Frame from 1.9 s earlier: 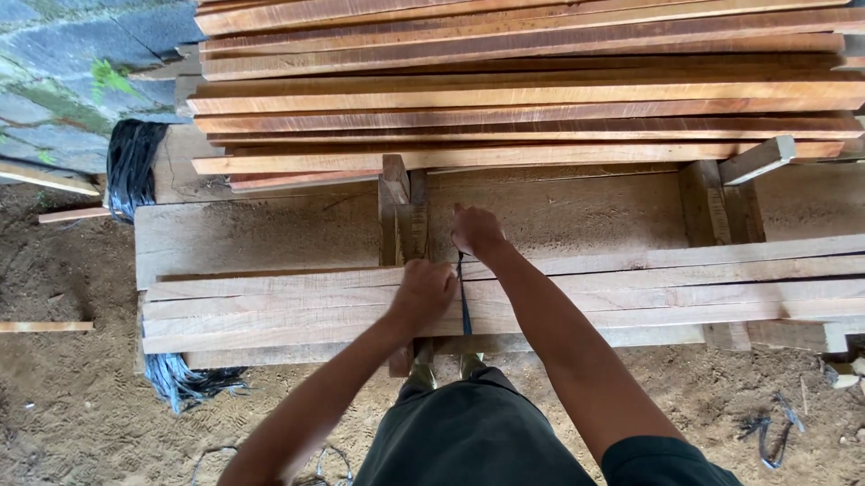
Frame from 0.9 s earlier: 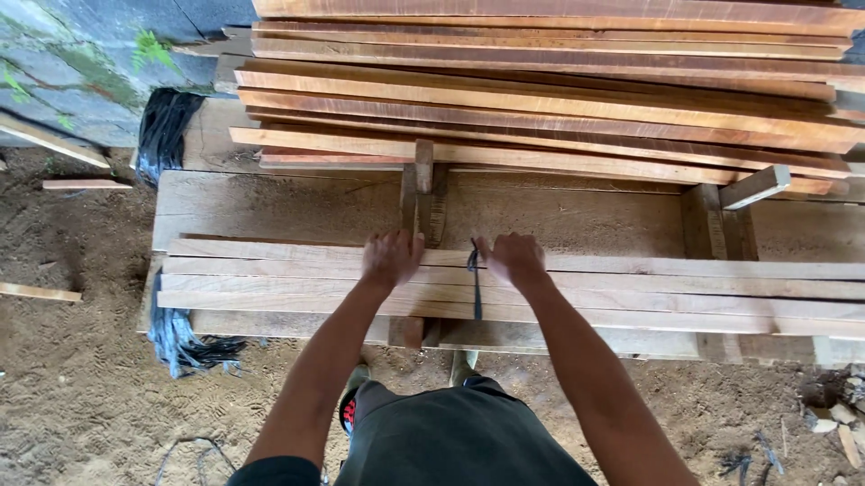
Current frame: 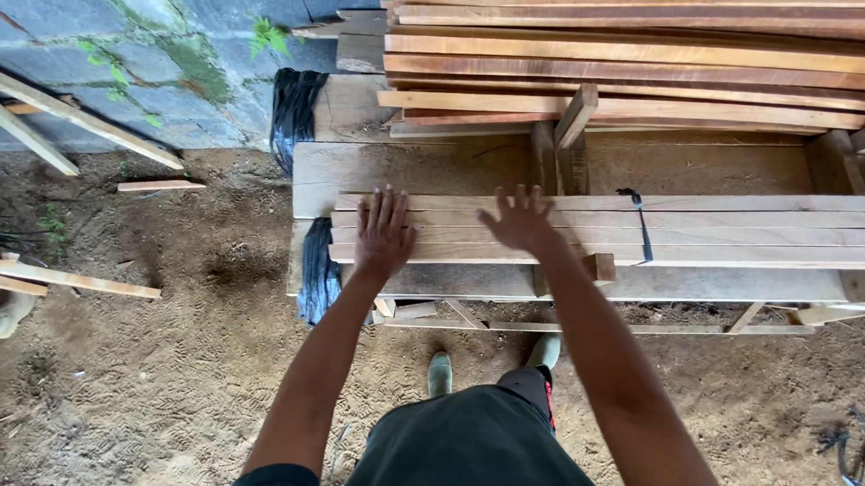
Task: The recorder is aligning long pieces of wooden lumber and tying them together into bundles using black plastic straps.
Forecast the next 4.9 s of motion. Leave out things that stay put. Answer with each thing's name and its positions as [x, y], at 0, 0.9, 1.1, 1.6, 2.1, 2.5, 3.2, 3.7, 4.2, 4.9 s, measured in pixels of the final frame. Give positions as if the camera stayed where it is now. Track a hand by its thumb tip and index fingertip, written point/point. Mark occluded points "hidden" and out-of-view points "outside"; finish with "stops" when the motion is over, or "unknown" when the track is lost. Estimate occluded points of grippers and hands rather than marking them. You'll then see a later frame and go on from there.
black plastic strap: hidden hidden hidden hidden hidden hidden [314, 244] [319, 288] [380, 191] [476, 234]
left hand: [415, 226]/[404, 193] [415, 233]/[404, 201] [413, 233]/[404, 201] [322, 252]/[320, 250] [333, 257]/[319, 254] [331, 254]/[318, 252] [308, 230]/[314, 233] [308, 209]/[316, 216] [364, 209]/[369, 202] [404, 202]/[415, 198]
right hand: [478, 209]/[500, 192] [454, 233]/[481, 189] [448, 231]/[481, 189] [448, 225]/[482, 187] [450, 226]/[482, 187] [449, 227]/[481, 189] [447, 229]/[479, 191] [447, 231]/[479, 192] [416, 217]/[400, 206] [522, 254]/[516, 252]

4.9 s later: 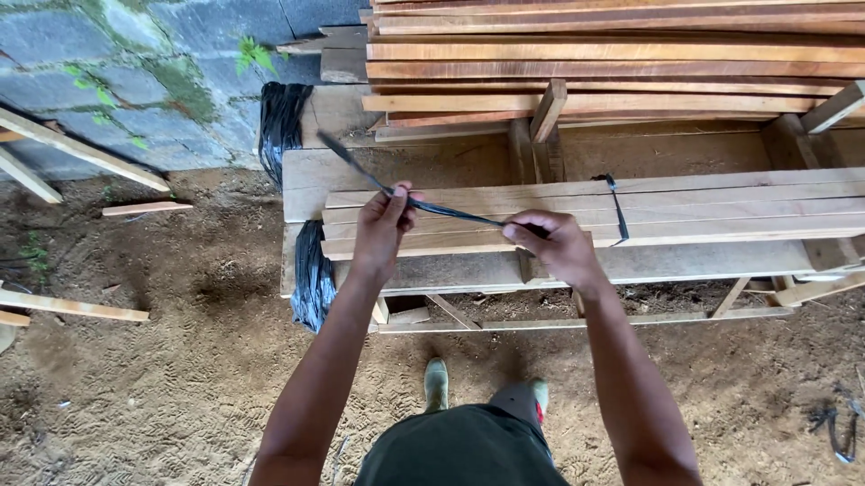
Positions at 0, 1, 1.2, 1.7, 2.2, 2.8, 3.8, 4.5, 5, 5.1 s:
black plastic strap: [466, 216] [676, 200] [695, 194] [728, 157] [770, 167] [777, 162] [793, 158] [813, 168] [727, 177] [721, 175]
left hand: [398, 189]/[408, 187] [661, 185]/[664, 181] [662, 178]/[663, 173] [636, 128]/[639, 122] [686, 170]/[637, 148] [776, 254]/[777, 190] [762, 250]/[767, 189] [787, 275]/[785, 268] [767, 247]/[755, 243] [772, 247]/[763, 243]
right hand: [510, 231]/[504, 229] [681, 211]/[671, 190] [707, 200]/[703, 195] [763, 169]/[756, 165] [794, 176]/[793, 176] [786, 168]/[783, 175] [800, 162]/[794, 166] [830, 167]/[817, 164] [781, 180]/[773, 189] [781, 179]/[769, 188]

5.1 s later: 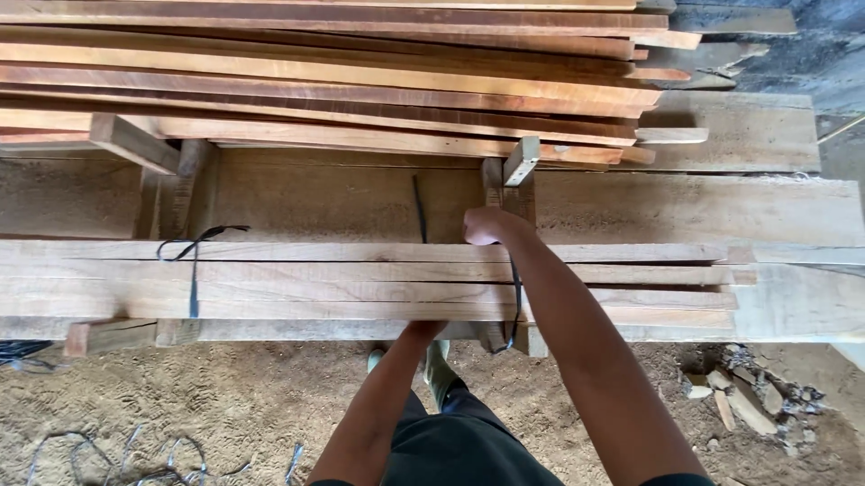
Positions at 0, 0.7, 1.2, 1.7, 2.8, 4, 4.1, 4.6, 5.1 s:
black plastic strap: [423, 227] [527, 263] [470, 353] [471, 352] [482, 271] stops
left hand: [461, 313]/[459, 305] [455, 334]/[473, 319] [459, 358]/[472, 349] [462, 357]/[468, 351] [481, 243]/[480, 250] [488, 262]/[482, 249] [486, 259]/[482, 251] [485, 260]/[478, 257] [481, 245]/[480, 242]
right hand: [478, 240]/[478, 244] [481, 245]/[480, 243] [493, 319]/[487, 315] [513, 300]/[497, 294] [488, 230]/[483, 224] [490, 231]/[489, 232] [491, 240]/[492, 238] [493, 250]/[495, 240] [497, 245]/[500, 235]

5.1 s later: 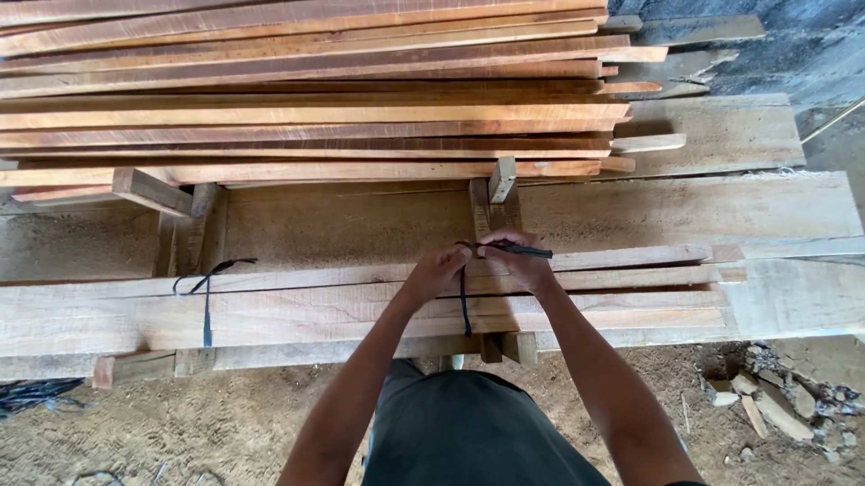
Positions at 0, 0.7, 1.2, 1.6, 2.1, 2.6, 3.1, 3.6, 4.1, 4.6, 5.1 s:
left hand: [465, 254]/[467, 252] [465, 261]/[464, 275] [453, 257]/[458, 263] [456, 252]/[460, 271] [458, 258]/[462, 263] [455, 271]/[439, 275] [456, 256]/[452, 260] [449, 259]/[453, 269] [468, 256]/[477, 261] [454, 254]/[466, 267] [451, 284]/[461, 297]
right hand: [480, 254]/[483, 244] [477, 253]/[476, 245] [471, 260]/[466, 248] [465, 253]/[473, 258] [466, 257]/[463, 249] [479, 237]/[485, 247] [471, 260]/[471, 254] [463, 245]/[477, 250] [476, 218]/[470, 230] [473, 196]/[478, 216] [454, 208]/[461, 227]

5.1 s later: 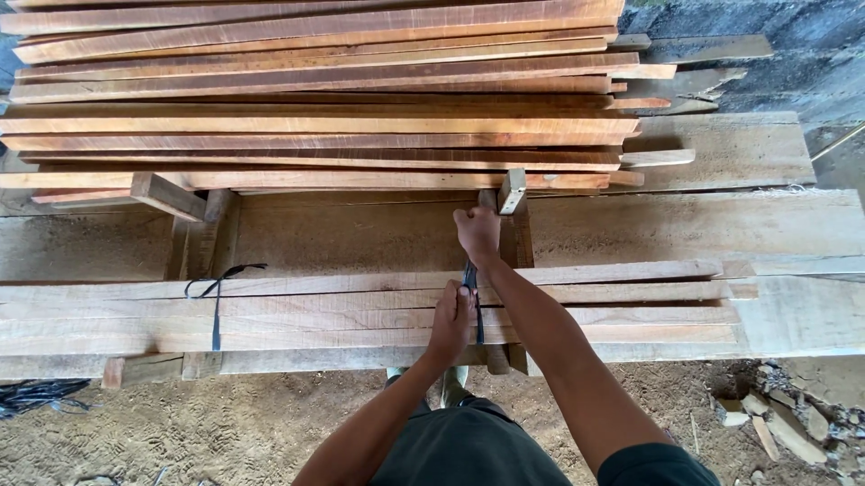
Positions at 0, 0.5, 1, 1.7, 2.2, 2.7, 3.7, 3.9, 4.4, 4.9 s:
left hand: [461, 286]/[471, 299] [467, 295]/[475, 296] [457, 281]/[468, 297] [472, 289]/[476, 296] [451, 285]/[458, 301] [462, 287]/[465, 297] [457, 269]/[464, 284] [452, 255]/[462, 274] [449, 275]/[459, 287] [451, 268]/[455, 282]
right hand: [463, 211]/[471, 230] [439, 227]/[449, 238] [447, 214]/[458, 228] [441, 223]/[452, 234] [446, 213]/[455, 228] [440, 222]/[451, 231] [443, 218]/[452, 227] [447, 213]/[457, 227] [447, 209]/[456, 226] [439, 219]/[448, 229]

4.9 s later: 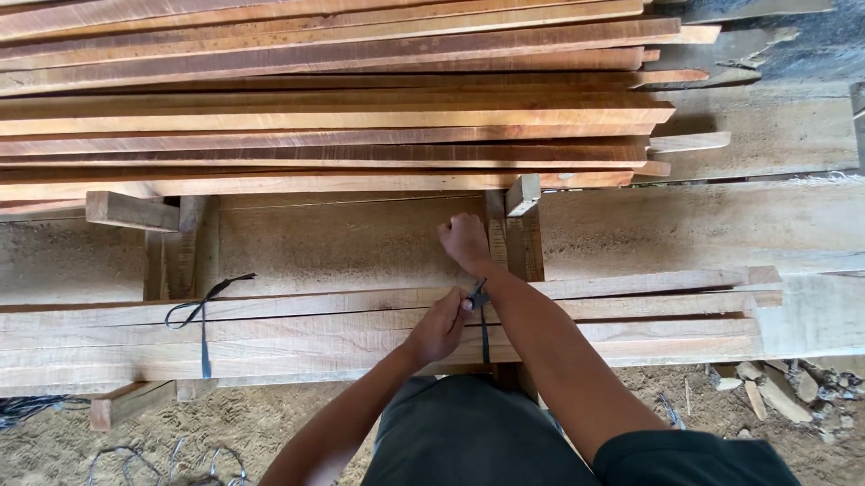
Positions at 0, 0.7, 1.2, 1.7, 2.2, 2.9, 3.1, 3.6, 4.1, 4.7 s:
black plastic strap: [481, 302] [493, 322] [493, 324] [496, 331] [496, 331] [501, 328] [500, 325] [492, 319] stops
left hand: [467, 299]/[471, 311] [463, 257]/[470, 267] [452, 252]/[464, 258] [490, 294]/[478, 318] [489, 281]/[491, 289] [501, 306]/[497, 278] [502, 301]/[495, 285] [496, 293]/[484, 289] [495, 298]/[486, 294] [490, 296]/[484, 290]
right hand: [447, 226]/[458, 239] [522, 306]/[525, 306] [509, 334]/[487, 307] [503, 326]/[488, 298] [504, 333]/[488, 303] [532, 308]/[508, 271] [513, 289]/[489, 250] [488, 296]/[497, 256] [492, 304]/[491, 292] [494, 305]/[490, 293]

